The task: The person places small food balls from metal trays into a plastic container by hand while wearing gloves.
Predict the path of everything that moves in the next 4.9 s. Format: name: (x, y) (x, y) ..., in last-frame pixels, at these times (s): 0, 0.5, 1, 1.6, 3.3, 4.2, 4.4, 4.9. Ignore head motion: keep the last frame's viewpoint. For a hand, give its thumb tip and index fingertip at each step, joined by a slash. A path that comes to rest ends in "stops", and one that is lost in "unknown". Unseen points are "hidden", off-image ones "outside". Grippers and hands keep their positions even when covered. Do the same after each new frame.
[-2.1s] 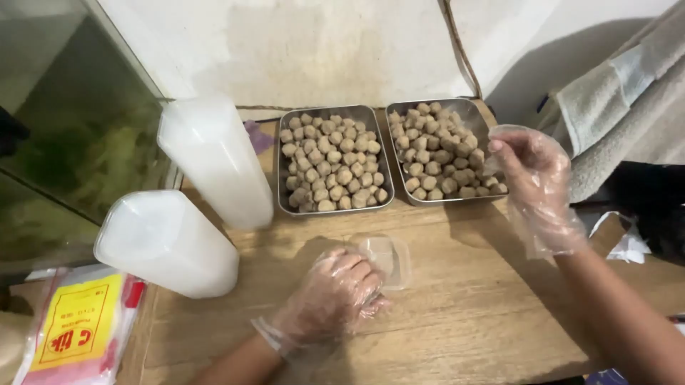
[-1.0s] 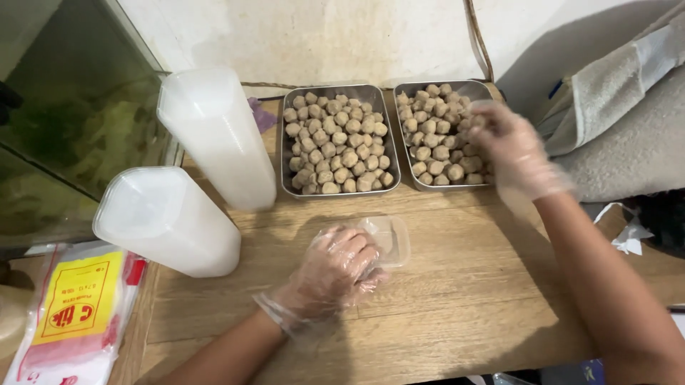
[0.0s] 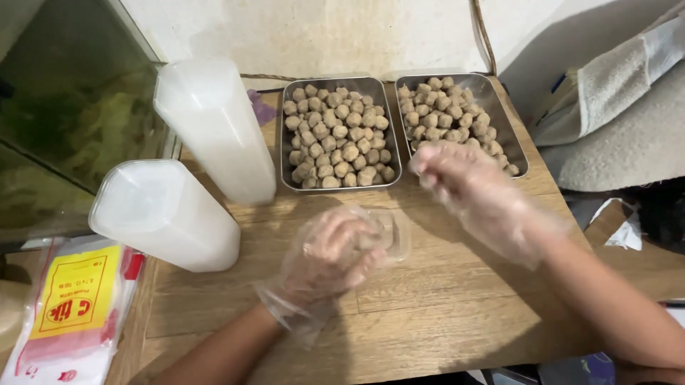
clear plastic lid: hidden hidden hidden hidden hidden (146, 195) (120, 180) (388, 231)
small brown food ball: hidden hidden hidden (355, 161) hidden (397, 238) stops
left hand: (380, 251)/(371, 232) (369, 244)/(366, 228) (389, 263)/(378, 230) (387, 268)/(382, 235) (369, 259)/(381, 247) (153, 245)/(180, 151) (142, 243)/(160, 121) (396, 271)/(390, 200)
right hand: (419, 153)/(413, 162) (389, 235)/(382, 224) (366, 177)/(366, 163) (345, 186)/(354, 170) (411, 241)/(376, 231) (479, 215)/(478, 199) (488, 202)/(485, 190) (400, 288)/(386, 193)

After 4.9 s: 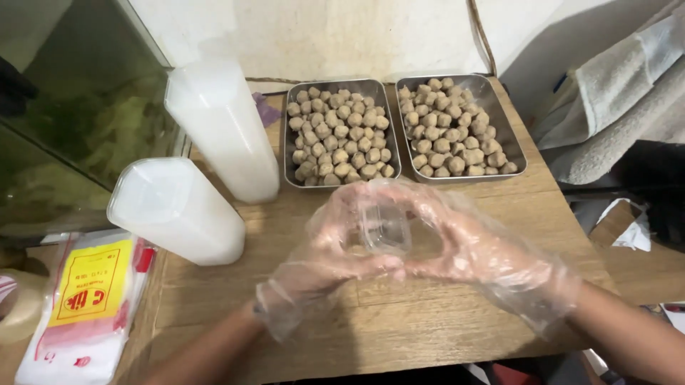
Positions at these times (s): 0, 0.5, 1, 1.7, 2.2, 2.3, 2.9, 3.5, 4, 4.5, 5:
small clear plastic container: (385, 233) (384, 228) (466, 266) hidden hidden hidden hidden hidden hidden hidden hidden
clear plastic lid: (383, 224) (383, 225) (467, 263) hidden hidden hidden hidden hidden hidden hidden hidden
small clear plastic container: hidden hidden hidden hidden (203, 90) (206, 93) (158, 12) (389, 237) (382, 232) stops
small brown food ball: hidden hidden hidden hidden hidden hidden (378, 126) (364, 124) (374, 175) (383, 227) (383, 227)
small brown food ball: hidden hidden hidden hidden hidden hidden hidden hidden hidden (367, 120) (379, 139)
left hand: (391, 262)/(385, 194) (352, 218)/(350, 206) (451, 253)/(443, 236) (283, 214)/(300, 200) (181, 121)/(193, 102) (171, 123)/(195, 104) (135, 42)/(133, 69) (383, 265)/(379, 265) (379, 258)/(370, 257) (378, 259)/(368, 244) (374, 257)/(362, 236)
right hand: (395, 279)/(380, 186) (399, 262)/(372, 205) (361, 134)/(361, 123) (354, 128)/(348, 138) (364, 160)/(350, 147) (368, 159)/(351, 143) (369, 143)/(363, 124) (369, 134)/(365, 113) (383, 240)/(373, 229) (370, 124)/(359, 119) (381, 152)/(372, 140)

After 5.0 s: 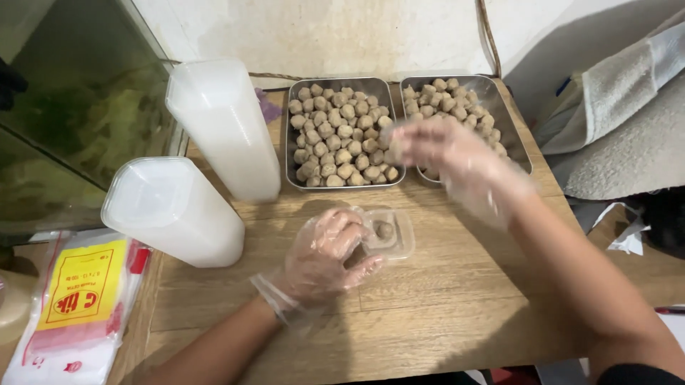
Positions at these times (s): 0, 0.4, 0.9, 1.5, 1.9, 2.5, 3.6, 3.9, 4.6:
small brown food ball: (389, 139) (384, 183) (379, 229) stops
small brown food ball: hidden hidden hidden (361, 154) hidden hidden (382, 249) stops
small brown food ball: hidden hidden hidden hidden hidden (372, 142) (400, 246) stops
left hand: (378, 259)/(366, 237) (380, 255)/(366, 241) (370, 241)/(359, 228) (365, 238)/(359, 232) (367, 241)/(363, 234) (374, 246)/(370, 238) (246, 234)/(236, 176) (145, 258)/(176, 144) (145, 254)/(183, 147)
right hand: (391, 153)/(381, 139) (387, 212)/(382, 195) (348, 109)/(335, 97) (346, 158)/(344, 148) (382, 235)/(380, 222) (357, 148)/(368, 140) (466, 190)/(464, 182) (469, 196)/(472, 184) (468, 193)/(473, 184)

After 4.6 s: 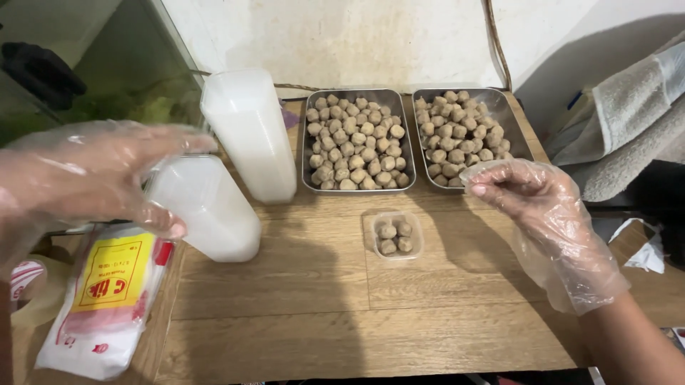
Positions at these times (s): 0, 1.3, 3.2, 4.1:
clear plastic lid: (180, 180) (395, 230) hidden hidden
small clear plastic container: hidden hidden (236, 94) (225, 37)
left hand: (176, 238)/(213, 146) (403, 269)/(384, 198) (191, 103)/(184, 117) (162, 29)/(151, 36)
right hand: (472, 194)/(477, 186) (410, 266)/(393, 199) (372, 191)/(375, 173) (366, 187)/(385, 187)

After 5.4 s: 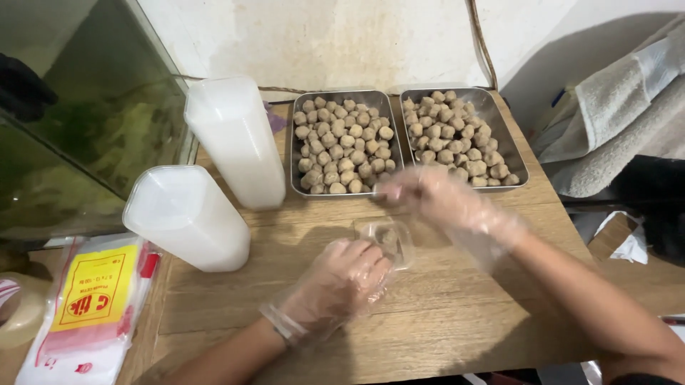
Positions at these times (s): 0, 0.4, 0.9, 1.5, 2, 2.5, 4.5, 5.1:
small brown food ball: hidden (373, 156) (383, 224) (380, 237) (375, 235) hidden (378, 239) (378, 239)
small brown food ball: hidden hidden hidden hidden (387, 156) hidden (399, 251) (399, 251)
left hand: (396, 277)/(390, 264) (367, 255)/(353, 252) (370, 256)/(360, 243) (374, 252)/(367, 236) (383, 267)/(379, 250) (379, 268)/(382, 247) (242, 241)/(210, 156) (178, 236)/(192, 154)
right hand: (386, 194)/(393, 196) (385, 170)/(387, 166) (380, 224)/(377, 211) (395, 190)/(396, 177) (373, 171)/(376, 160) (396, 255)/(393, 240) (361, 163)/(377, 174) (413, 159)/(401, 152)

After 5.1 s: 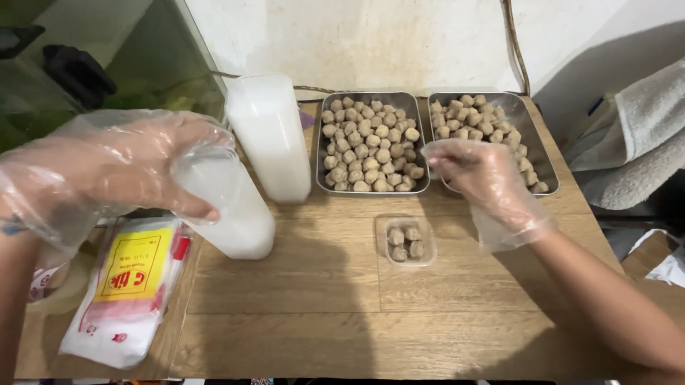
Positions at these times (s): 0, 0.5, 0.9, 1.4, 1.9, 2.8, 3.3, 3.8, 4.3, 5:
clear plastic lid: (207, 176) (205, 174) (193, 145) (407, 224) (410, 239) hidden hidden hidden hidden hidden
small clear plastic container: hidden hidden hidden hidden hidden hidden hidden (254, 96) (353, 143) (399, 230)
left hand: (209, 220)/(225, 146) (201, 220)/(224, 155) (221, 229)/(233, 111) (402, 261)/(391, 185) (386, 232)/(380, 216) (455, 274)/(453, 265) (261, 128)/(272, 128) (223, 118)/(228, 123) (337, 195)/(332, 221) (396, 254)/(390, 255)
right hand: (435, 160)/(424, 152) (458, 166)/(456, 161) (466, 168)/(468, 162) (412, 264)/(401, 187) (415, 288)/(394, 217) (397, 159)/(399, 161) (405, 178)/(394, 179) (384, 203)/(402, 188) (398, 192)/(397, 188) (406, 226)/(397, 206)

